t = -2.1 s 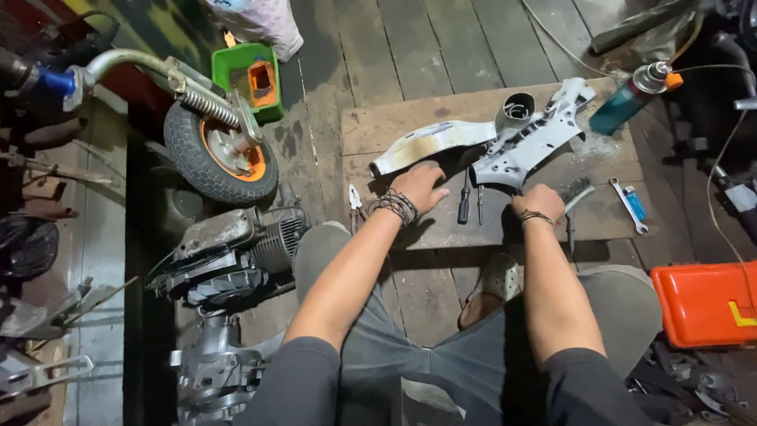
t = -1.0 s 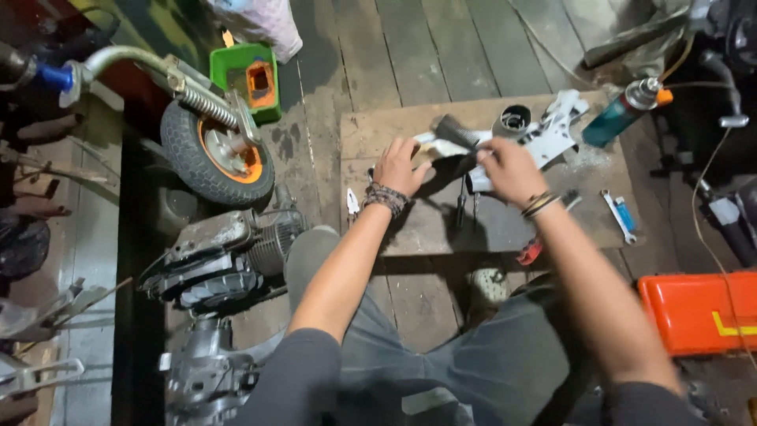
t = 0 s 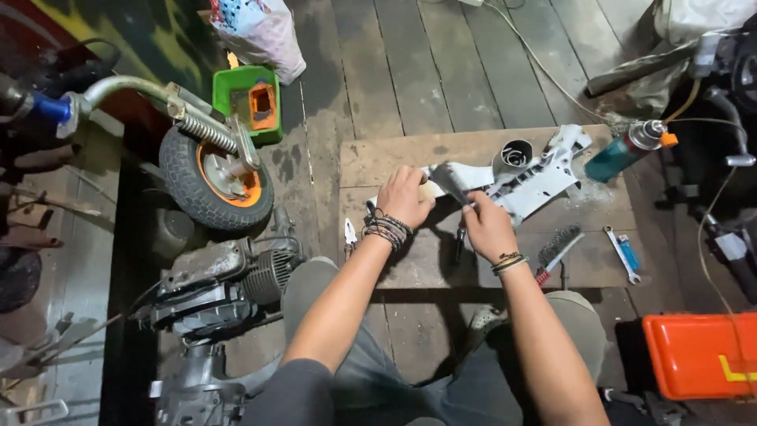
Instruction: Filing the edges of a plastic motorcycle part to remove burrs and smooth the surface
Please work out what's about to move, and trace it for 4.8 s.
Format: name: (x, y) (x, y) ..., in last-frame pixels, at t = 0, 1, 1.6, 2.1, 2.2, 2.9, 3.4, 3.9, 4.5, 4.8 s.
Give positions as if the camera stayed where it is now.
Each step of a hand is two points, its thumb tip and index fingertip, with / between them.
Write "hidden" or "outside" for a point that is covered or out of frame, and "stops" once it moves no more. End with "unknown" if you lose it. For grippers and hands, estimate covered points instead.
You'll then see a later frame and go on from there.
dark flat scraping tool: (452, 185) (484, 182) (484, 171) (467, 186) (467, 190) (460, 181) (480, 175) (503, 169) (466, 185) (478, 183)
right hand: (467, 210)/(466, 201) (495, 204)/(496, 194) (491, 198)/(492, 191) (482, 211)/(481, 201) (479, 213)/(481, 205) (473, 204)/(472, 198) (493, 203)/(493, 192) (510, 198)/(511, 185) (481, 212)/(476, 201) (492, 207)/(488, 199)

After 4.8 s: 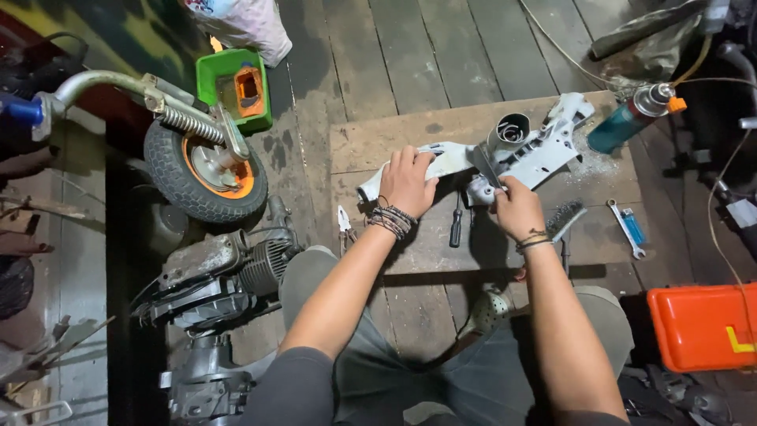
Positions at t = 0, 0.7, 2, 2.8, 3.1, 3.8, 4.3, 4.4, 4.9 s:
dark flat scraping tool: (485, 167) (491, 169) (474, 167) (458, 160) (448, 161) (445, 174) (443, 177) (442, 172) (443, 169)
right hand: (499, 193)/(495, 183) (501, 195)/(502, 183) (490, 196)/(487, 179) (469, 194)/(468, 177) (460, 193)/(461, 176) (455, 214)/(457, 188) (453, 217)/(454, 189) (449, 212)/(452, 184) (449, 207)/(451, 180)

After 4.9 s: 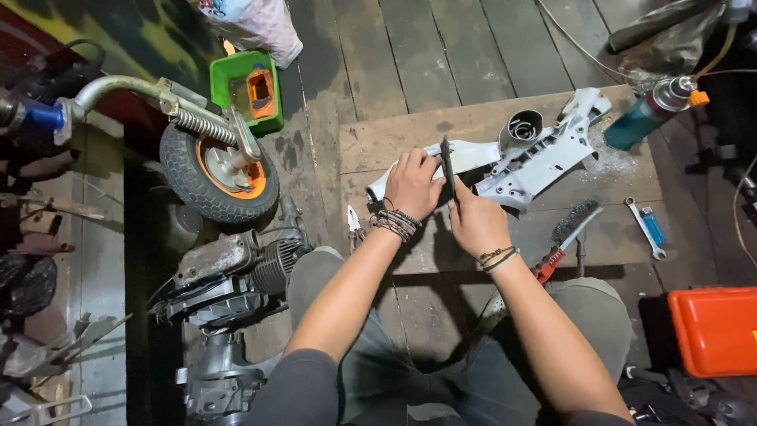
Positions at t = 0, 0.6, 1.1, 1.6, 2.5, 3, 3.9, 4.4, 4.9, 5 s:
dark flat scraping tool: (448, 167) (450, 171) (452, 174) (453, 181) (450, 171) (459, 162) (460, 187) (459, 185) (450, 162) (454, 173)
right hand: (454, 206)/(456, 178) (461, 211)/(463, 183) (463, 216)/(466, 187) (460, 220)/(463, 197) (457, 209)/(457, 186) (458, 197)/(462, 187) (461, 215)/(469, 217) (460, 215)/(468, 219) (456, 197)/(458, 196) (463, 208)/(468, 213)

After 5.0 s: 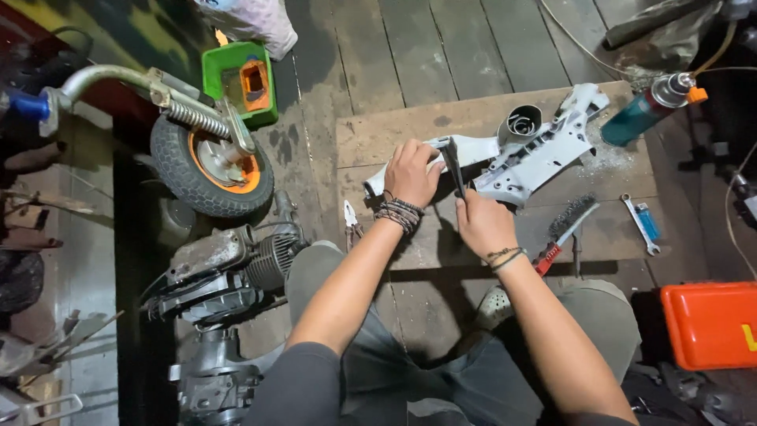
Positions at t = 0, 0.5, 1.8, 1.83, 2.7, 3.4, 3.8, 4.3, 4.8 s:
dark flat scraping tool: (453, 167) (449, 148) (443, 144) (443, 143) (441, 146) (444, 158) (442, 157) (445, 155) (444, 151)
right hand: (462, 201)/(467, 207) (460, 178)/(462, 187) (454, 175)/(459, 155) (454, 176)/(459, 156) (452, 177)/(458, 156) (458, 187)/(462, 167) stops

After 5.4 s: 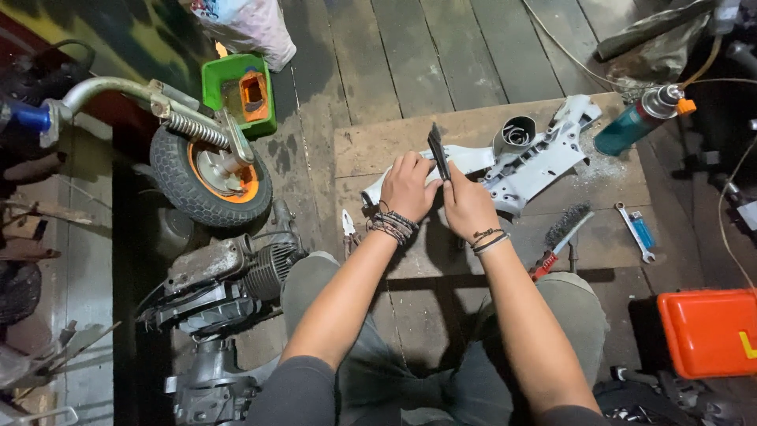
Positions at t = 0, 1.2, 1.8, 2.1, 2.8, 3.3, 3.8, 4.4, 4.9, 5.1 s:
dark flat scraping tool: (439, 153) (447, 168) (442, 161) (444, 168) (471, 160) (455, 178) (457, 183) (478, 184) (458, 180) (467, 175)
right hand: (449, 183)/(453, 164) (460, 200)/(462, 178) (454, 193)/(457, 172) (455, 203)/(458, 179) (477, 198)/(495, 154) (470, 209)/(472, 174) (473, 215)/(472, 177) (489, 211)/(490, 176) (473, 212)/(474, 175) (477, 208)/(481, 171)

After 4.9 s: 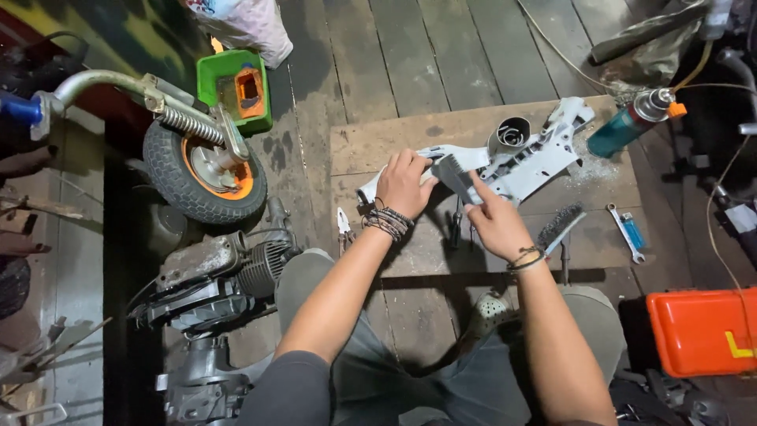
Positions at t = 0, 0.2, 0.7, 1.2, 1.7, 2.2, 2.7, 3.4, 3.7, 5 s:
dark flat scraping tool: (457, 179) (465, 174) (470, 164) (482, 176) (461, 183) (461, 176) (478, 170) (464, 171) (455, 175) (458, 173)
right hand: (471, 210)/(473, 173) (476, 206)/(480, 169) (480, 195)/(488, 161) (487, 203)/(496, 169) (478, 213)/(479, 178) (477, 208)/(480, 171) (487, 199)/(493, 164) (475, 205)/(481, 169) stops

